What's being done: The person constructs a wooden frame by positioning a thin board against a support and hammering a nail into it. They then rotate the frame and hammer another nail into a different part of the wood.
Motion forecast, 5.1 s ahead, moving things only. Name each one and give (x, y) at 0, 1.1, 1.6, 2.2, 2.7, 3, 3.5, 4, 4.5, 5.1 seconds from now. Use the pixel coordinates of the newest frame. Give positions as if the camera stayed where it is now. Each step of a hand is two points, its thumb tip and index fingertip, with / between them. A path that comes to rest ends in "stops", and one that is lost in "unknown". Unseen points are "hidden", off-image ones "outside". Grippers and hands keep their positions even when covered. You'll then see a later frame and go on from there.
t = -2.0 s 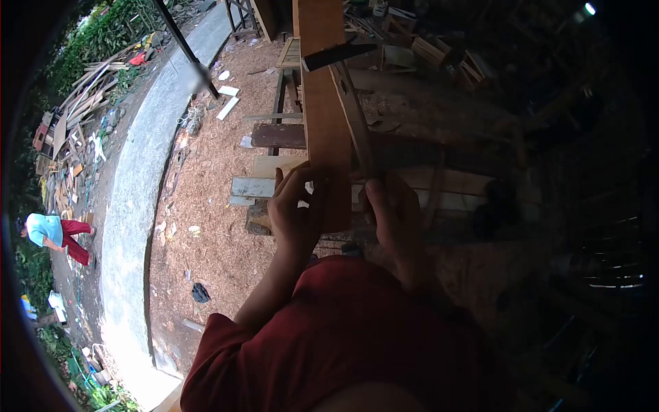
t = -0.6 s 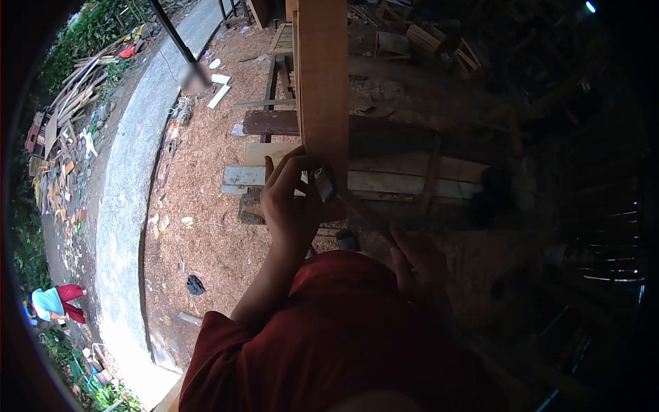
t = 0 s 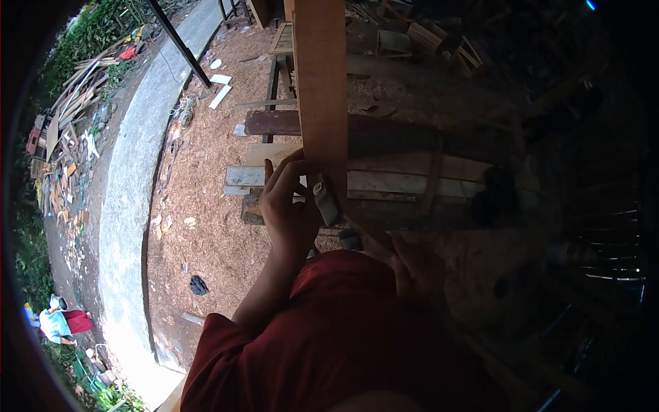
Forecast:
hammer with wooden handle: (357, 225) (355, 212) (355, 210) (356, 219) (355, 217) (354, 229) (351, 223) (349, 220) (353, 212) (347, 229)

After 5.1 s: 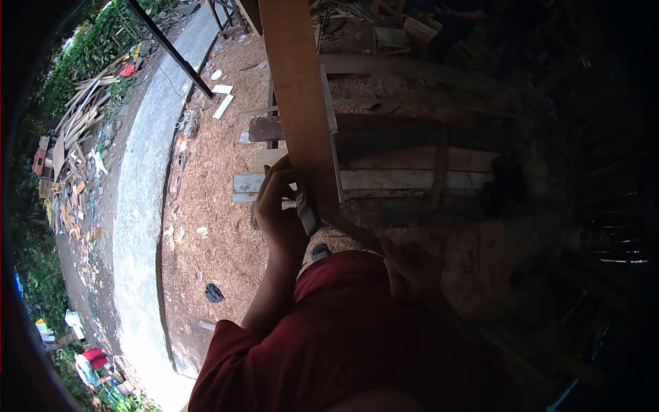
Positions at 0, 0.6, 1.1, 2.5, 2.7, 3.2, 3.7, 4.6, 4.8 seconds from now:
hammer with wooden handle: (345, 227) (352, 234) (347, 225) (345, 116) (337, 99) (336, 94) (336, 88) (377, 89) (386, 90)
wooden frame with thin board sides: (300, 101) (304, 103) (300, 100) (299, 101) (300, 97) (302, 96) (302, 94) (321, 84) (328, 85)
left hand: (304, 186)/(304, 177) (305, 181)/(306, 174) (304, 183)/(302, 176) (305, 176)/(289, 160) (308, 176)/(292, 159) (291, 171)/(280, 153) (305, 167)/(310, 135) (314, 160)/(306, 128) (322, 160)/(315, 127)
right hand: (390, 257)/(382, 235) (390, 259)/(383, 238) (391, 254)/(384, 232) (344, 176)/(344, 167) (332, 165)/(336, 157) (330, 161)/(336, 151) (330, 160)/(336, 148) (352, 160)/(365, 151) (360, 159)/(370, 151)

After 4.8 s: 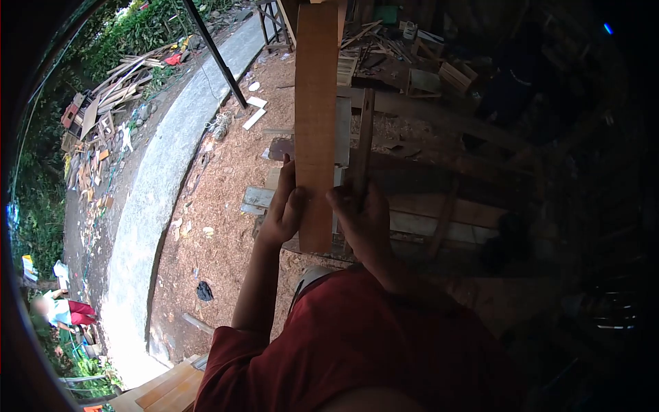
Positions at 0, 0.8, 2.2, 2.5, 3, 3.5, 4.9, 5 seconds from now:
hammer with wooden handle: (366, 136) (359, 140) (370, 142) (371, 141) (367, 142) (364, 140) (328, 143) (328, 144)
wooden frame with thin board sides: (315, 126) (307, 120) (318, 124) (317, 122) (311, 119) (308, 119) (276, 126) (275, 126)
left hand: (298, 189)/(302, 160) (285, 190)/(292, 155) (303, 193)/(312, 165) (301, 192)/(310, 165) (296, 192)/(307, 163) (293, 191)/(301, 158) (267, 193)/(282, 170) (267, 191)/(281, 168)
right hand: (330, 194)/(344, 189) (314, 192)/(330, 186) (324, 191)/(342, 185) (324, 191)/(342, 185) (321, 191)/(336, 186) (316, 191)/(333, 185) (285, 190)/(307, 187) (288, 193)/(307, 187)

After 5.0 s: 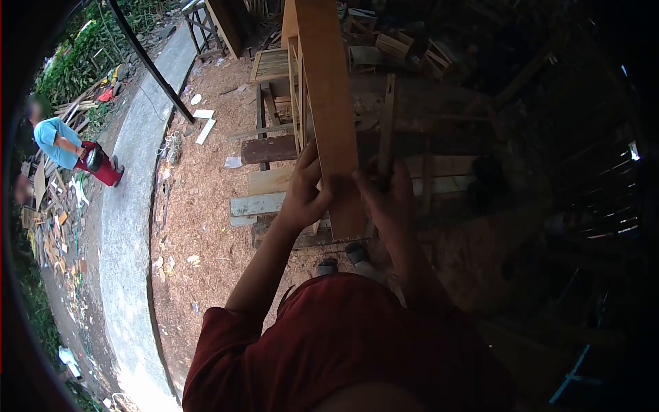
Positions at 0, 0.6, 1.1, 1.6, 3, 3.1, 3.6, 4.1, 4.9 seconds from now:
hammer with wooden handle: (388, 119) (370, 198) (374, 161) (362, 160) (373, 148) (374, 148) (374, 150) (388, 186) (371, 215)
wooden frame with thin board sides: (325, 109) (326, 116) (317, 116) (312, 114) (328, 102) (326, 103) (330, 110) stops
left hand: (335, 179)/(341, 152) (331, 183)/(339, 157) (324, 182)/(330, 152) (319, 179)/(323, 149) (334, 176)/(333, 151) (326, 178)/(327, 154) (330, 176)/(332, 153) (339, 178)/(341, 147) (337, 178)/(341, 156)
right hand: (358, 175)/(372, 165) (377, 255)/(379, 235) (363, 220)/(365, 201) (345, 220)/(352, 201) (368, 205)/(372, 192) (369, 206)/(373, 192) (368, 209)/(372, 192) (396, 246)/(392, 227) (394, 271)/(394, 240)

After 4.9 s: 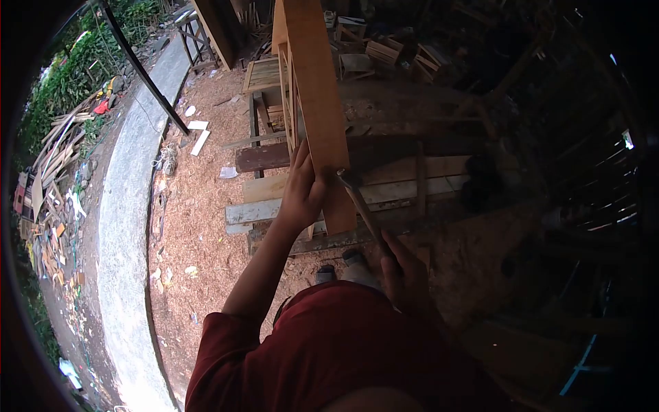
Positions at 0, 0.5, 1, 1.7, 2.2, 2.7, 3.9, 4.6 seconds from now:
hammer with wooden handle: (361, 206) (360, 208) (362, 211) (364, 213) (367, 210) (362, 206) (351, 205) (373, 146)
left hand: (326, 170)/(329, 149) (325, 170)/(329, 147) (323, 170)/(324, 145) (321, 171)/(319, 141) stops
right hand: (387, 262)/(386, 230) (386, 264)/(383, 233) (386, 266)/(385, 236) (383, 265)/(381, 235) (382, 265)/(383, 233) (382, 263)/(383, 230) (386, 266)/(388, 233) (358, 201)/(365, 189)

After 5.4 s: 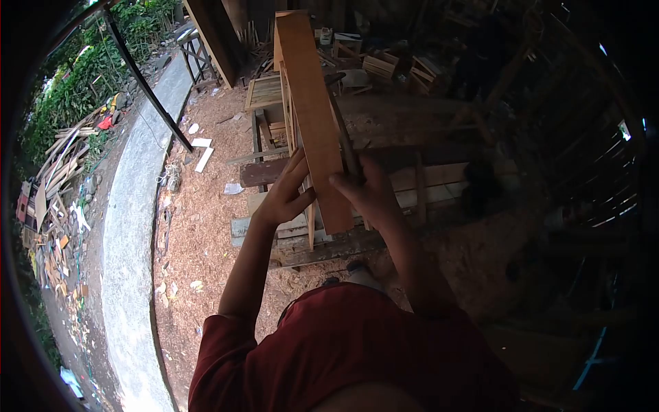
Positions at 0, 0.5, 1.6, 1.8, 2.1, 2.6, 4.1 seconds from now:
hammer with wooden handle: (342, 126) (347, 143) (346, 125) (346, 125) (347, 124) (346, 123) (352, 126)
left hand: (312, 186)/(315, 152) (320, 185)/(326, 155) (309, 170)/(313, 147) stops

